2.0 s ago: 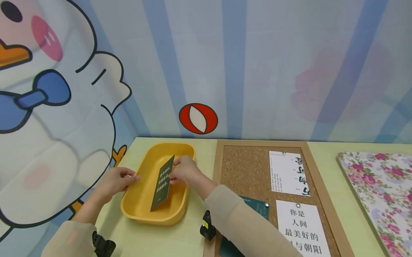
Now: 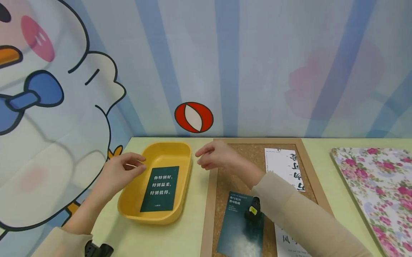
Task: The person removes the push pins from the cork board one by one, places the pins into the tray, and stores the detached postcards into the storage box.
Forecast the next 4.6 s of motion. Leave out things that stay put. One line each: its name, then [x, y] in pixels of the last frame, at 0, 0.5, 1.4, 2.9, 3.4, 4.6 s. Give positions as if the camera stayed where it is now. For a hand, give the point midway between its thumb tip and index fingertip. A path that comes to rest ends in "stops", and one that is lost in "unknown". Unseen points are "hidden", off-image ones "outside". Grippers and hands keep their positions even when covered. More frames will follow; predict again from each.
left hand: [151, 161] [178, 177] [218, 232] [232, 235] [233, 235] unknown
right hand: [197, 157] [212, 158] [240, 172] [258, 193] [257, 196] [258, 197]

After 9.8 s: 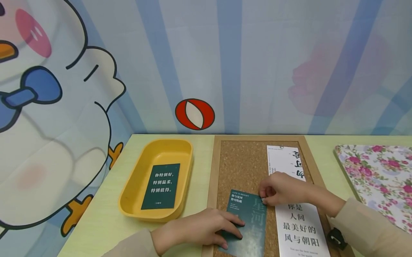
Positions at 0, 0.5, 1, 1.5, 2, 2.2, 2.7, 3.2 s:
silver push pin: [264, 197] [265, 195] [269, 188] [276, 186] [288, 181] [293, 180] [306, 178] [319, 179]
right hand: [258, 196] [261, 192] [265, 186] [272, 184] [282, 178] [286, 178] [299, 176] [311, 175]

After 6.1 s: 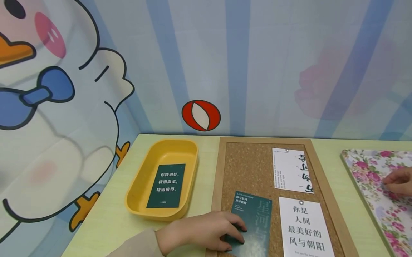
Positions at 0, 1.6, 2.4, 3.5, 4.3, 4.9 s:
left hand: [236, 237] [233, 228] [205, 193] [156, 172] [144, 172] [144, 173]

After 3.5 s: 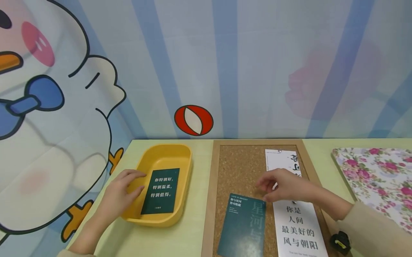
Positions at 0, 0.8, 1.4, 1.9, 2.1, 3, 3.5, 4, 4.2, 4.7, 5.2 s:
glossy teal postcard with large faint characters: [243, 228] [243, 227] [243, 227] [243, 227] [243, 227] [243, 227] [242, 225] [241, 224] [241, 224] [240, 222] [239, 218]
left hand: [150, 178] [138, 178] stops
right hand: [254, 188] [244, 196] [244, 201] [244, 202] [244, 202] [245, 200] [245, 196] [247, 198] [246, 197] [248, 196] [245, 190]

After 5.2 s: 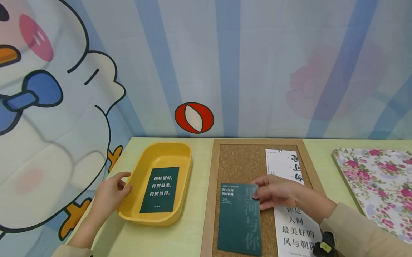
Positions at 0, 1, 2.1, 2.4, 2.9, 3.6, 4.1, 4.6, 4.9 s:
glossy teal postcard with large faint characters: [239, 218] [240, 209] [244, 197] [241, 195] [237, 191] [229, 187] [221, 182] [216, 179] [212, 177]
right hand: [245, 189] [246, 182] [252, 171] [250, 170] [247, 167] [241, 162] [235, 159] [230, 157] [226, 156]

